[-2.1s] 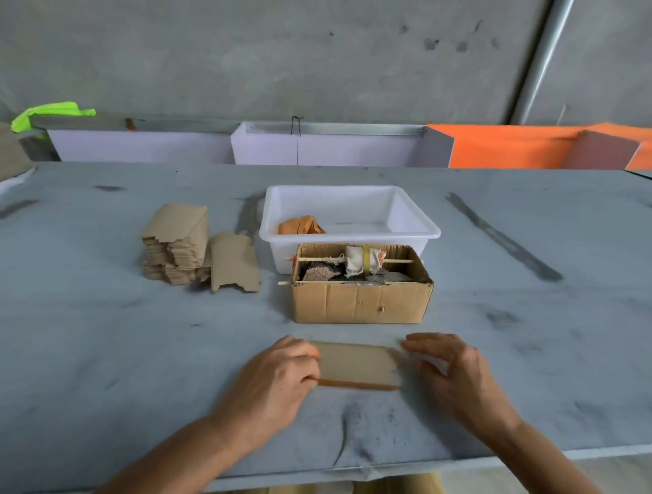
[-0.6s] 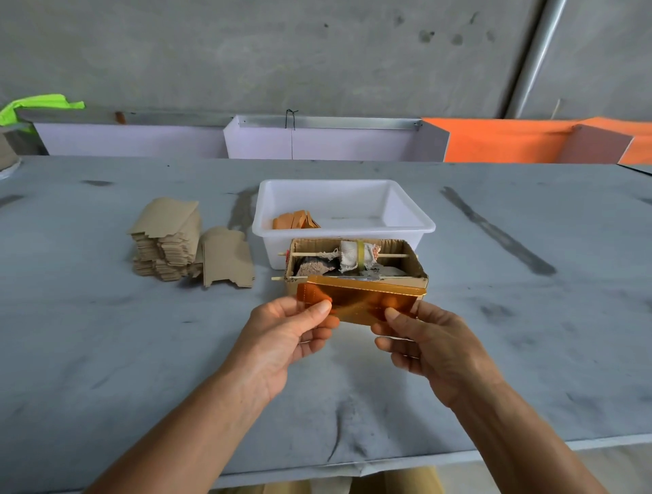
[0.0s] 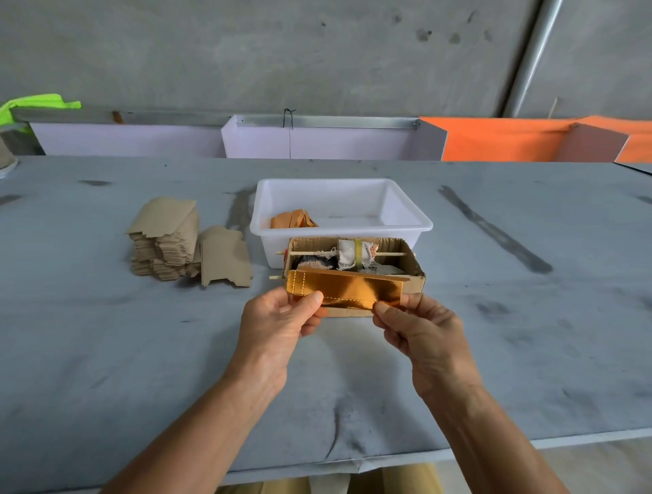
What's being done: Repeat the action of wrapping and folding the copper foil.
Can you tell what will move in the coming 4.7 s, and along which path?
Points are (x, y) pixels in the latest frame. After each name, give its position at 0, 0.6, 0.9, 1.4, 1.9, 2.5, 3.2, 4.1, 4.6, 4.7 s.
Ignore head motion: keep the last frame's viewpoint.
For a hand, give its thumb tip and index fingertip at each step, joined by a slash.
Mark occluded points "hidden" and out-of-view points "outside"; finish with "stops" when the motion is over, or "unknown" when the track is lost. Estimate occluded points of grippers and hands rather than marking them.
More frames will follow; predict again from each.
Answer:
copper foil card with brown backing: (346, 288) (343, 284) (347, 291) (341, 294) (362, 310) (359, 323) (357, 314) (356, 286) (328, 281) (330, 288)
left hand: (319, 294)/(319, 295) (344, 295)/(320, 279) (351, 299)/(328, 284) (301, 288)/(319, 293) (333, 325)/(355, 299) (359, 337)/(350, 313) (354, 329)/(354, 318) (341, 296)/(334, 288) (326, 294)/(320, 289) (326, 301)/(321, 296)
right hand: (372, 309)/(384, 303) (368, 297)/(397, 278) (350, 304)/(366, 298) (387, 307)/(373, 305) (377, 293)/(361, 300) (364, 325)/(345, 328) (356, 328)/(351, 334) (362, 300)/(372, 301) (373, 271)/(370, 278) (388, 255)/(379, 256)

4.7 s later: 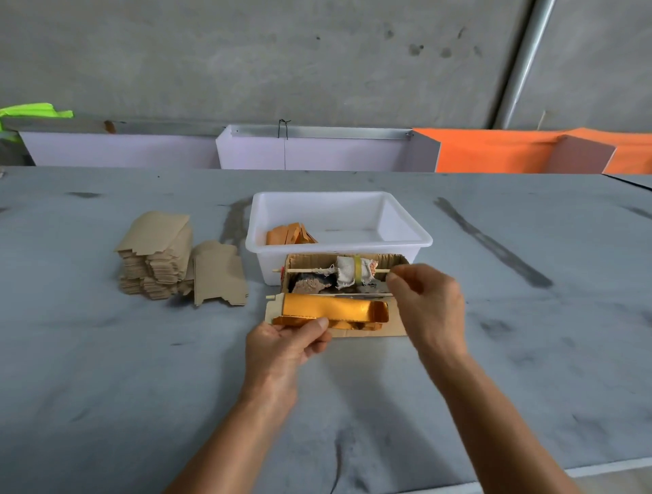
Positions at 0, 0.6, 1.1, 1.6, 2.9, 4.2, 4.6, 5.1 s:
copper foil card with brown backing: (330, 310) (331, 322) (332, 323) (341, 320) (338, 315) (335, 315) (335, 314) (339, 311)
left hand: (326, 324)/(321, 318) (328, 332)/(320, 328) (329, 331)/(321, 329) (338, 329)/(330, 326) (343, 319)/(326, 314) (343, 322)/(329, 319) (343, 323)/(331, 322) (345, 321)/(334, 316)
right hand: (390, 275)/(381, 276) (360, 284)/(372, 278) (357, 285)/(372, 275) (370, 277)/(373, 273) (359, 296)/(365, 301) (362, 310)/(363, 308) (364, 310)/(363, 304) (358, 324)/(361, 316)

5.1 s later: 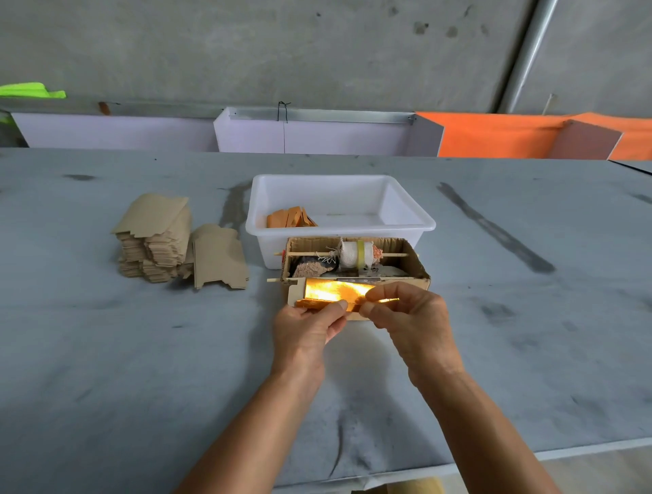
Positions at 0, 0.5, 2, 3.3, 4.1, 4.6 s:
copper foil card with brown backing: (341, 294) (340, 293) (340, 300) (360, 306) (372, 313) (367, 302)
left hand: (347, 304)/(336, 299) (347, 303)/(339, 298) (344, 297)/(322, 299) (367, 306)/(357, 302) (367, 324)/(358, 319) (337, 310)/(332, 308)
right hand: (360, 307)/(363, 299) (350, 310)/(354, 299) (348, 320)/(359, 301) (357, 315)/(362, 317) (361, 313)/(379, 310) (401, 292)/(397, 303)

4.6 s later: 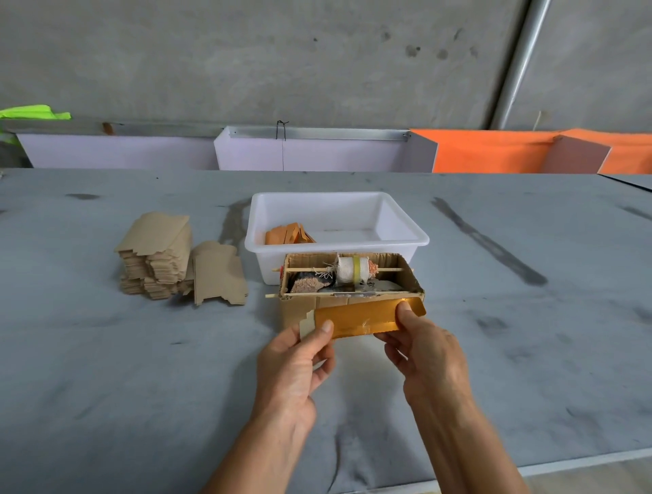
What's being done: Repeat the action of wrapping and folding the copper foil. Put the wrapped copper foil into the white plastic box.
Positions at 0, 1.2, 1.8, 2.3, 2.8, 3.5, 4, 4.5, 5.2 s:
copper foil card with brown backing: (363, 317) (330, 238) (330, 233) (302, 210) (294, 233) stops
copper foil card with brown backing: (219, 273) (219, 273) (219, 273) (219, 273) (219, 273) (221, 275) (239, 300) (332, 330) (348, 376)
left hand: (333, 325)/(329, 323) (302, 259)/(306, 260) (307, 255)/(307, 256) (273, 241)/(273, 229) (207, 286)/(200, 266) (182, 303)/(177, 284) (211, 275)/(180, 252) (291, 327)/(293, 330) (319, 403)/(317, 405)
right hand: (395, 307)/(391, 317) (335, 233)/(332, 240) (321, 238)/(312, 239) (299, 222)/(307, 217) (218, 271)/(217, 269) (216, 327)/(217, 321) (243, 282)/(244, 295) (360, 330)/(359, 329) (379, 403)/(382, 405)

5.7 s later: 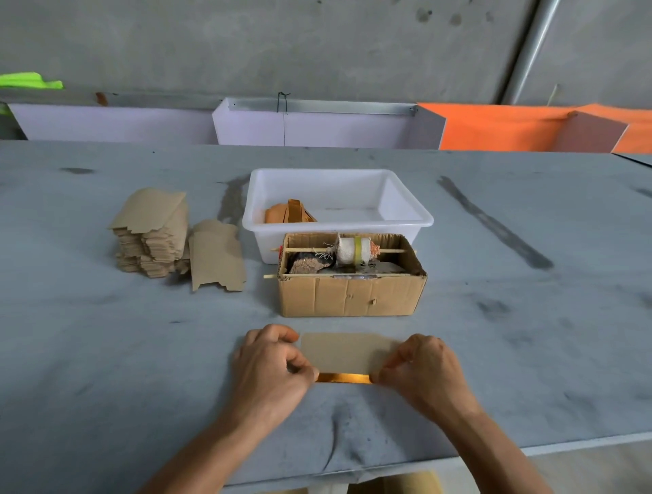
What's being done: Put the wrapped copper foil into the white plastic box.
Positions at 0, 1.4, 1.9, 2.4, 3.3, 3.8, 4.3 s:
copper foil card with brown backing: (346, 356) (346, 356) (343, 356) (338, 365) stops
left hand: (318, 365)/(315, 375) (314, 327)/(318, 319) (332, 342)/(320, 320) (325, 353)/(318, 339) (304, 364)/(303, 370) (319, 344)/(333, 335) (279, 366)/(292, 373)
right hand: (382, 369)/(384, 373) (380, 328)/(368, 315) (357, 340)/(353, 333) (357, 338)/(344, 315) (366, 353)/(361, 364) (380, 393)/(367, 385) (385, 371)/(363, 365)

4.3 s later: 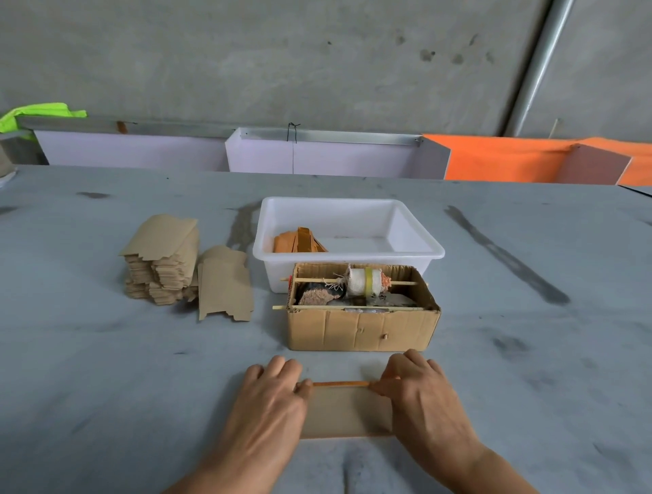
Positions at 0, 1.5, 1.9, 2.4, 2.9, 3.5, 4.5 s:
copper foil card with brown backing: (346, 408) (380, 321) (371, 328) (359, 330) (356, 334) (364, 338) (373, 338)
left hand: (287, 406)/(300, 413) (314, 351)/(321, 317) (340, 330)/(338, 332) (333, 337)/(334, 345) (342, 353)/(333, 351) (349, 350)/(321, 323) (303, 321)/(335, 340)
right hand: (397, 414)/(374, 406) (410, 344)/(402, 361) (399, 342)/(395, 340) (392, 348)/(392, 358) (391, 340)/(396, 348) (359, 352)/(377, 345) (412, 337)/(398, 334)

